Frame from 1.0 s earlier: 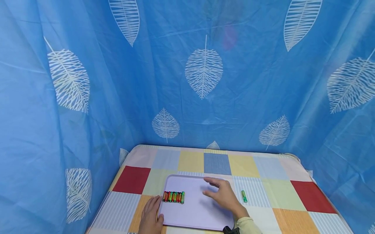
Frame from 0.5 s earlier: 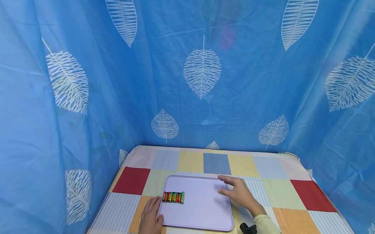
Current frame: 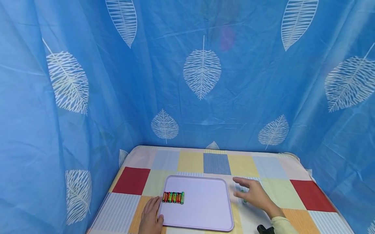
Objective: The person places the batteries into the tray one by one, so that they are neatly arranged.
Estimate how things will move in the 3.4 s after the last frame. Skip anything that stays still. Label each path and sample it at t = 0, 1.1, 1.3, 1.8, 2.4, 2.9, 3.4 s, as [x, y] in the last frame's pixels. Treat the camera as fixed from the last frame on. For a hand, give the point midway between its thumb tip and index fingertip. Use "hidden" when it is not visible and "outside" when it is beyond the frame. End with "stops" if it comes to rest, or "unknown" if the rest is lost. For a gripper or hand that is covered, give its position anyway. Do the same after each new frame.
green battery: [244, 199] [244, 196] [244, 196] [240, 192] [221, 190] [202, 193] hidden
right hand: [234, 187] [244, 197] [244, 197] [240, 193] [222, 191] [203, 194] unknown

